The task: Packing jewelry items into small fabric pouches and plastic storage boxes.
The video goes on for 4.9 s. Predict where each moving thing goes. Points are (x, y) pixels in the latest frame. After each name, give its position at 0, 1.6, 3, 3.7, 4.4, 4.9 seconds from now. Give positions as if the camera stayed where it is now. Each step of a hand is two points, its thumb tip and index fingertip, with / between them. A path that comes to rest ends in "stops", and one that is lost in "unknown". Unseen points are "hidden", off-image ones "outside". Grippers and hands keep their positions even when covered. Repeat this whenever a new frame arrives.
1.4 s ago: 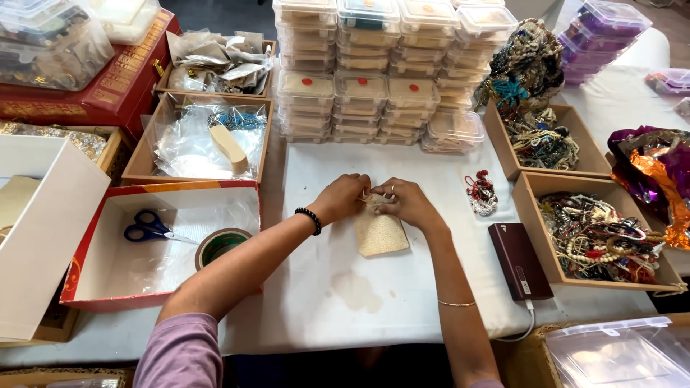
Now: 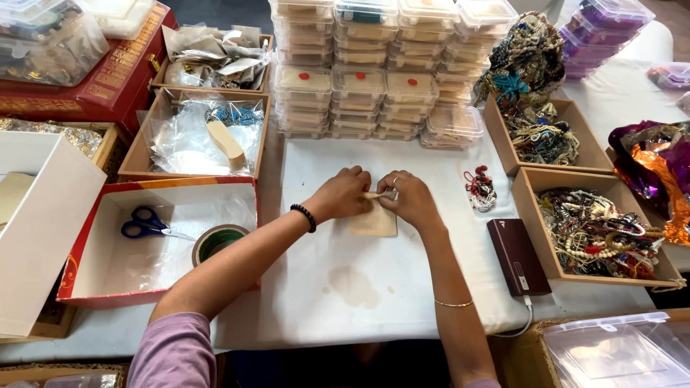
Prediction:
beige fabric pouch: (374, 217) (375, 199) (378, 203) (410, 169) (401, 172) (382, 186)
clear plastic box with hinged lid: hidden hidden hidden (388, 194) (397, 209) (390, 207)
left hand: (366, 205)/(363, 191) outside unknown
right hand: (382, 200)/(382, 191) (392, 190)/(393, 189) (389, 193)/(391, 192) (420, 174)/(429, 164) (396, 193)/(403, 181) (381, 204)/(376, 201)

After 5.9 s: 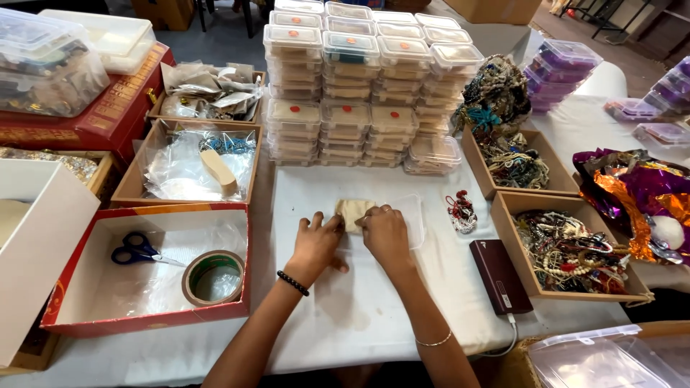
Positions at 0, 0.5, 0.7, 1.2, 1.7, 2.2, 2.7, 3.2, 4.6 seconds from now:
beige fabric pouch: (355, 213) (301, 204) (272, 198) (281, 183) stops
clear plastic box with hinged lid: (364, 223) (312, 199) (280, 191) (288, 176) stops
dark necklace with yellow bead: hidden hidden hidden hidden (557, 201) (590, 134) (471, 200) outside hidden
tangled bunch of bead necklaces: (567, 252) (567, 252) (567, 252) (567, 252) (567, 252) (567, 252) (567, 252) (567, 252) (631, 208)
left hand: (346, 272)/(338, 231) (354, 226)/(318, 219) (327, 215)/(297, 206) (357, 229)/(355, 222) (387, 256)/(384, 250) (368, 231)/(371, 231) (380, 242)/(383, 229) (380, 243)/(383, 240) (382, 247)/(384, 245)
right hand: (367, 226)/(359, 222) (392, 205)/(386, 196) (396, 205)/(391, 196) (521, 185)/(517, 190) (561, 190)/(568, 186) (570, 88)/(568, 96) (476, 161)/(466, 156) outside (679, 187)/(664, 179)

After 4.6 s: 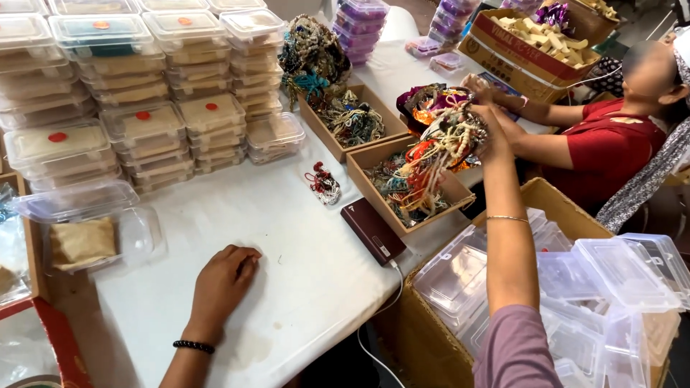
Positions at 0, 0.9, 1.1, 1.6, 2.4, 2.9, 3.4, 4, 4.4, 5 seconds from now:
tangled bunch of bead necklaces: (442, 145) (411, 184) (417, 165) (404, 187) stops
white bead necklace: hidden hidden hidden hidden (413, 146) (387, 169) (387, 169) (387, 169) (387, 169) (368, 149)
thin pale green bead strand: hidden hidden hidden hidden hidden hidden (400, 143) (270, 169) (241, 231) (240, 242)
dark gray bead chain: hidden hidden hidden hidden hidden hidden hidden hidden (269, 221) (281, 209)
left hand: (253, 261)/(256, 257) (254, 259)/(258, 256) (254, 260)/(258, 256) (254, 258)/(258, 253) (255, 256)/(259, 252) (253, 255)/(257, 251) (255, 254)/(259, 250) (242, 244)/(241, 230) (241, 254)/(233, 228) (238, 249)/(237, 246)
right hand: (467, 114)/(457, 110) (394, 172)/(393, 155) (424, 151)/(422, 127) (421, 167)/(414, 151) (421, 126)/(420, 117) (390, 193)/(391, 181) (407, 129)/(408, 122) (271, 113)/(285, 100) (329, 218)/(317, 204) (395, 102)/(394, 97)

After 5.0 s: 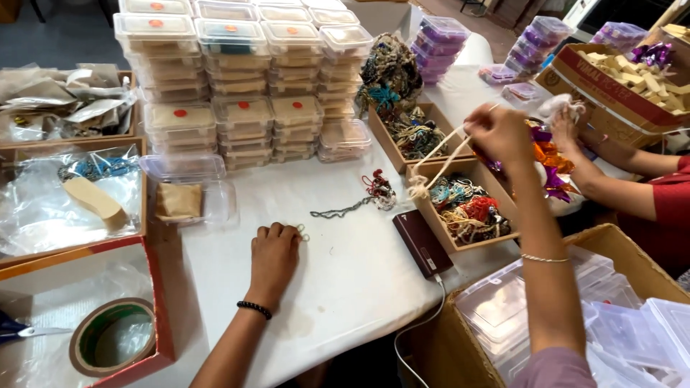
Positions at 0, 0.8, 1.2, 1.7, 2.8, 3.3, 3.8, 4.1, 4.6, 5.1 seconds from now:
white bead necklace: (433, 167) (417, 189) (474, 163) (464, 193) hidden hidden hidden hidden hidden hidden
thin pale green bead strand: (300, 233) (297, 235) (297, 234) (296, 236) (274, 236) (291, 224) (307, 214) (300, 220) (309, 228) (290, 235)
dark gray bead chain: (341, 210) (341, 210) (341, 210) (332, 215) (399, 194) hidden hidden hidden hidden hidden
left hand: (297, 238)/(297, 235) (287, 230)/(287, 225) (285, 227)/(287, 222) (286, 224)/(291, 222) (281, 236)/(290, 230) (285, 230)/(293, 222) (271, 215)/(299, 219) (244, 211)/(270, 204) (266, 207)/(302, 221) (263, 216)/(296, 234)
right hand: (468, 127)/(468, 122) (419, 197)/(416, 195) (505, 122)/(509, 117) (345, 214)/(341, 195) (419, 169)/(416, 161) (462, 131)/(461, 124) (312, 197)/(309, 197) (323, 199)/(322, 197) (316, 196)/(318, 191) (299, 214)/(301, 208)

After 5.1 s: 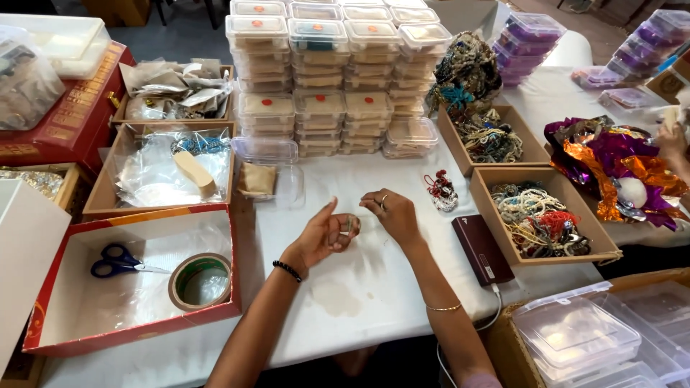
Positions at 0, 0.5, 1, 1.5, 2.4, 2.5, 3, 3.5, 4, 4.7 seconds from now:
thin pale green bead strand: (350, 225) (358, 225) (346, 209) (346, 224) (344, 221) (344, 221) (342, 216) (360, 205) (373, 194) (371, 223)
small clear plastic bag: hidden hidden hidden hidden hidden hidden hidden hidden (135, 263) (355, 227)
left hand: (329, 205)/(356, 225) (337, 203)/(364, 218) (347, 216)/(353, 204) (349, 236)/(350, 227) (343, 229)/(342, 205) (343, 227)/(341, 202) (343, 219)/(321, 192) (148, 238)/(139, 233) (121, 252)/(118, 249) (346, 218)/(346, 215)
right hand: (361, 206)/(363, 201) (369, 206)/(365, 200) (354, 224)/(356, 217) (351, 231)/(341, 204) (348, 222)/(346, 198) (347, 219)/(345, 198) (353, 213)/(347, 201) (372, 199)/(366, 193) (387, 189)/(386, 184) (368, 222)/(367, 209)

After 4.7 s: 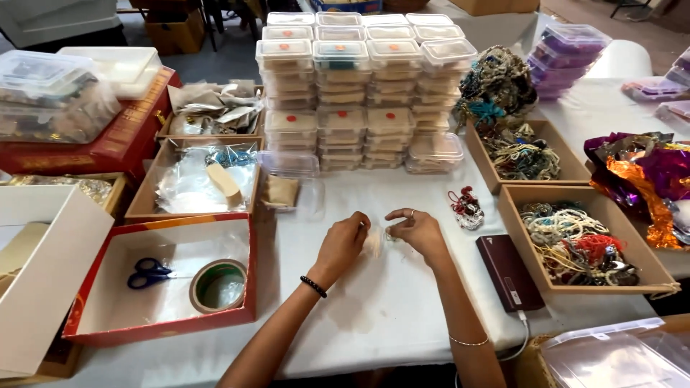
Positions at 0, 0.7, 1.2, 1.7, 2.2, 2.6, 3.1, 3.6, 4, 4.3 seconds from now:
small clear plastic bag: (373, 237) (366, 213) (363, 215) (369, 226) (374, 224) (375, 221) (373, 219) (379, 227) (385, 224) hidden
left hand: (364, 227)/(365, 224) (357, 218)/(351, 216) (355, 220)/(347, 214) (366, 222)/(365, 218) (368, 229)/(367, 226) (367, 228)/(365, 226) (371, 232)/(367, 224) (373, 236)/(372, 228) (377, 248)/(382, 231) (375, 249)/(386, 220)
right hand: (388, 232)/(388, 219) (380, 218)/(383, 222) (378, 222)/(380, 224) (371, 229)/(375, 228) (375, 227)/(378, 221) (378, 224)/(384, 229) (379, 222)/(383, 232) (382, 224)/(389, 226) (383, 228)/(386, 224) (383, 235)/(388, 229)

